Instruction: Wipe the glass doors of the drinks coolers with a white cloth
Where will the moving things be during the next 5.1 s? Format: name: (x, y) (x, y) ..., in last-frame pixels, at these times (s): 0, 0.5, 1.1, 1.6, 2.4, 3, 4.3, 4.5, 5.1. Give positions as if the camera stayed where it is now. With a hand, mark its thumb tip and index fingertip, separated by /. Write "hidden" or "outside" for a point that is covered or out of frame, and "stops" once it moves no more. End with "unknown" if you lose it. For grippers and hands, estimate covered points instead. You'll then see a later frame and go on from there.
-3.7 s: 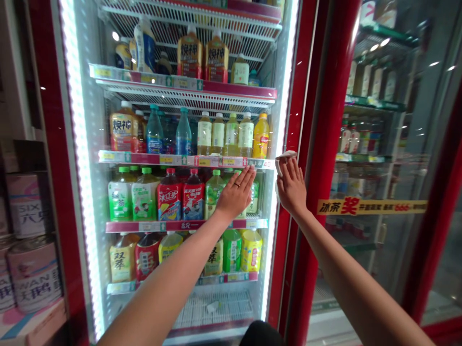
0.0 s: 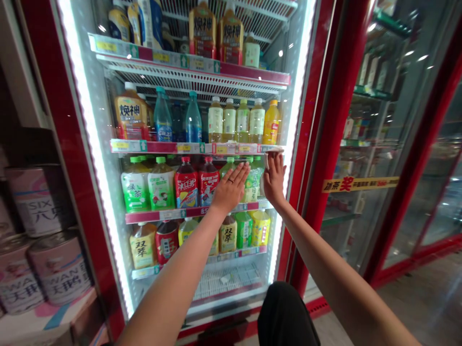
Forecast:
white cloth: (274, 154) (266, 156) (266, 152) (256, 159) (240, 148) (233, 153) (223, 156) (227, 154) (222, 154)
left hand: (242, 186)/(250, 167) (226, 186)/(233, 166) (224, 186)/(232, 168) (224, 187)/(231, 168) (221, 194)/(226, 175) (211, 185)/(211, 165) (202, 194)/(205, 173) (197, 202)/(199, 182) (191, 205)/(188, 185)
right hand: (267, 171)/(270, 150) (261, 175)/(260, 155) (261, 170)/(264, 149) (254, 175)/(250, 157) (238, 167)/(235, 147) (234, 171)/(227, 151) (227, 177)/(218, 161) (231, 174)/(223, 158) (226, 173)/(218, 156)

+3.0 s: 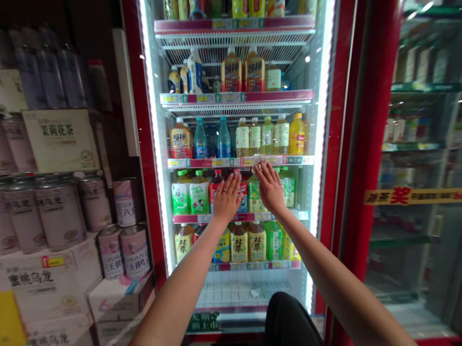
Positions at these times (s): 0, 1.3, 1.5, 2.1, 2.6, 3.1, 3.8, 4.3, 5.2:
white cloth: (259, 165) (250, 169) (254, 166) (250, 167) (240, 169) (229, 173) (216, 172) (208, 173) (195, 169)
left hand: (240, 194)/(240, 176) (233, 201)/(236, 183) (229, 208)/(230, 191) (223, 210)/(222, 193) (222, 210)/(221, 193) (218, 206)/(214, 190) (205, 205)/(199, 188) (202, 205)/(194, 188) (192, 205)/(183, 188)
right hand: (261, 181)/(254, 164) (254, 186)/(246, 173) (258, 184)/(250, 170) (253, 183)/(246, 169) (247, 186)/(236, 173) (237, 188)/(224, 175) (226, 187)/(211, 174) (220, 187)/(202, 175) (208, 181)/(190, 171)

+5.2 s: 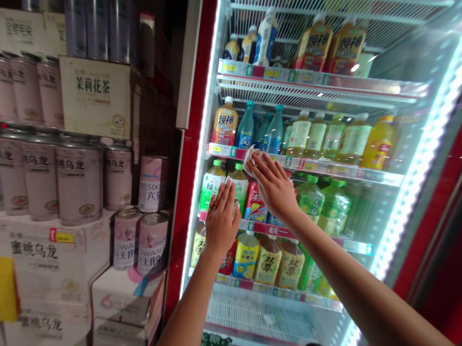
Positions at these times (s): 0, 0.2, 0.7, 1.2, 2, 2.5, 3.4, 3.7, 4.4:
white cloth: (251, 160) (246, 169) (241, 158) (239, 154) (216, 167) (201, 156) (196, 156) (180, 153) (182, 170)
left hand: (234, 204)/(234, 181) (231, 204)/(230, 180) (228, 204)/(225, 180) (226, 205)/(221, 183) (209, 202)/(204, 179) (203, 202)/(196, 179) (194, 203)/(186, 179) (189, 201)/(181, 179) (187, 201)/(171, 179)
right hand: (259, 178)/(251, 160) (257, 188)/(246, 171) (253, 177)/(238, 158) (250, 172)/(235, 153) (233, 181)/(210, 168) (218, 172)/(192, 158) (215, 170)/(188, 158) (197, 167)/(175, 157) (195, 177)/(180, 175)

